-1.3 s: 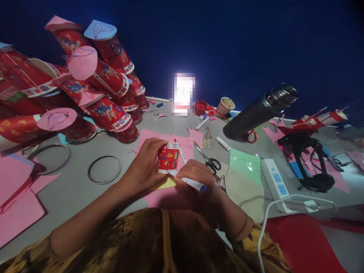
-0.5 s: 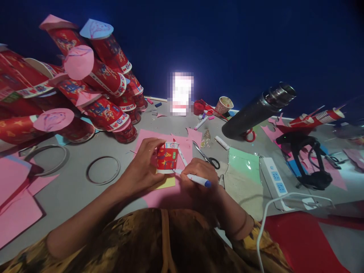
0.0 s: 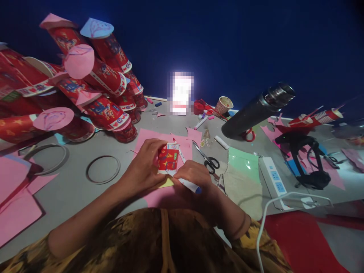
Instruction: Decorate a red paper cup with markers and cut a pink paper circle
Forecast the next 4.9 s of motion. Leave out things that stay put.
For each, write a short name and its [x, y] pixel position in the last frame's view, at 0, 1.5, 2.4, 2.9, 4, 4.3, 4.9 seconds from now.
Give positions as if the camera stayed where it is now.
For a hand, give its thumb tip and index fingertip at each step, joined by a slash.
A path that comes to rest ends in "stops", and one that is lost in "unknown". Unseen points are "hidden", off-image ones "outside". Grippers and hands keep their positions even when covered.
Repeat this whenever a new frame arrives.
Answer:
white marker with blue end: [185, 183] [198, 178] [195, 178] [192, 175] [196, 174] stops
left hand: [164, 168]/[170, 145] [169, 168]/[166, 142] [168, 168]/[169, 145] [168, 170]/[170, 145] [170, 171]/[170, 145] stops
right hand: [173, 180]/[173, 184] [185, 174]/[184, 179] [183, 174]/[182, 179] [181, 171]/[179, 175] [186, 170]/[184, 175] stops

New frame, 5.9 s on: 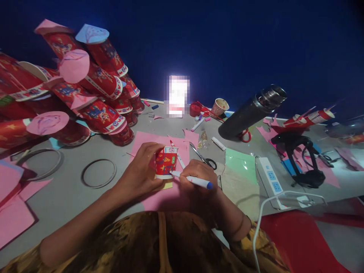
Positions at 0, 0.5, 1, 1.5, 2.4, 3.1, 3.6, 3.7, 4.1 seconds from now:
red patterned paper cup: [166, 162] [169, 165] [167, 164] [168, 164] [165, 152] [163, 146] [166, 157] [167, 157] [167, 161]
white marker with blue end: [192, 180] [190, 181] [196, 179] [194, 180] [192, 163] [201, 155] [203, 153] stops
left hand: [165, 174]/[167, 148] [169, 177]/[169, 150] [169, 176]/[166, 148] [169, 176]/[168, 149] [169, 167]/[153, 146] [148, 142]/[171, 154] [161, 168]/[161, 140] [160, 168]/[159, 138] [161, 174]/[165, 139]
right hand: [180, 176]/[178, 180] [178, 178]/[177, 182] [186, 174]/[184, 179] [183, 175]/[181, 181] [180, 165]/[180, 158] [189, 158]/[191, 150] [193, 152]/[196, 147] [194, 151]/[196, 146] [192, 151]/[192, 147]

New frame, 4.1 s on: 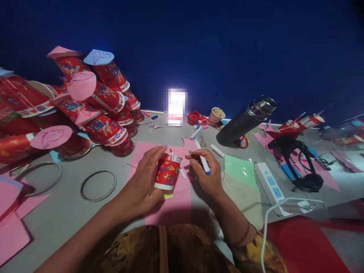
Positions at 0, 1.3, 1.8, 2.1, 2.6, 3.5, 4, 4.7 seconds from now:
red patterned paper cup: [168, 171] [157, 159] [164, 170] [167, 173] [167, 174] [168, 176] [168, 176] [169, 178]
white marker with blue end: [203, 159] [202, 177] [194, 172] [192, 174] [190, 176] [190, 177] stops
left hand: [163, 185]/[166, 149] [156, 173]/[152, 145] [162, 179]/[165, 154] [160, 183]/[168, 156] [161, 183]/[170, 159] [161, 186]/[171, 161] [162, 186]/[172, 162] [163, 188]/[173, 163]
right hand: [192, 161]/[192, 156] [192, 175]/[187, 167] [184, 170]/[183, 170] [184, 172]/[181, 172] [180, 172]/[178, 173] [181, 174]/[178, 178] [180, 176]/[178, 181] [181, 178]/[178, 182]

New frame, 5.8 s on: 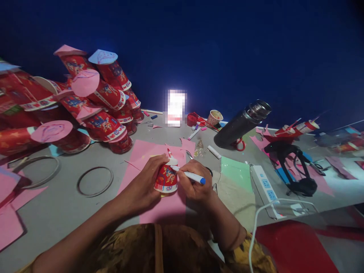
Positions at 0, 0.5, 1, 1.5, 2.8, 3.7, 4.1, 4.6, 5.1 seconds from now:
white marker with blue end: [190, 175] [191, 176] [195, 174] [194, 175] [197, 175] [197, 175] [196, 177] [191, 181] [188, 185]
right hand: [181, 171]/[177, 175] [181, 172]/[178, 175] [187, 170]/[184, 175] [186, 172]/[184, 177] [187, 171]/[185, 176] [189, 172]/[187, 178] [188, 173]/[186, 179] [182, 178]/[180, 182] [178, 181]/[176, 185]

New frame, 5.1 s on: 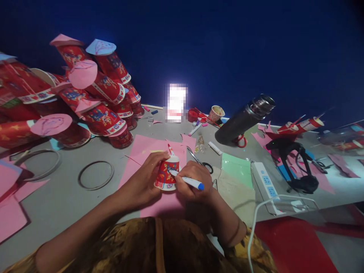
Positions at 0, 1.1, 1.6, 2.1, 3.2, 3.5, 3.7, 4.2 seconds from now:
white marker with blue end: [188, 180] [187, 181] [186, 181] [186, 180] [195, 176] stops
right hand: [178, 175]/[176, 180] [176, 177]/[174, 179] [176, 177]/[174, 182] [176, 175]/[175, 180] [184, 170]/[182, 175] stops

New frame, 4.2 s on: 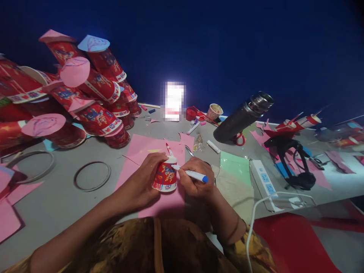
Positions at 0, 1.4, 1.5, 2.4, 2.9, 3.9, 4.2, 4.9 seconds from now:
red patterned paper cup: [166, 175] [166, 176] [167, 175] [170, 165] [170, 160] [189, 145] [188, 144] [161, 154]
white marker with blue end: [191, 174] [189, 177] [192, 175] [195, 155] [191, 154] [205, 151] [205, 150] [183, 159]
left hand: [160, 182]/[170, 159] [161, 183]/[171, 161] [160, 183]/[170, 160] [167, 180]/[163, 152] [172, 174]/[165, 145] [157, 159]/[156, 145] [159, 160]/[157, 148] [162, 169]/[151, 140]
right hand: [181, 170]/[180, 174] [177, 172]/[176, 177] [181, 170]/[180, 175] [190, 152]/[185, 147] [187, 152]/[181, 149] [194, 146]/[191, 144] [194, 146]/[194, 144] [178, 161]/[173, 160]

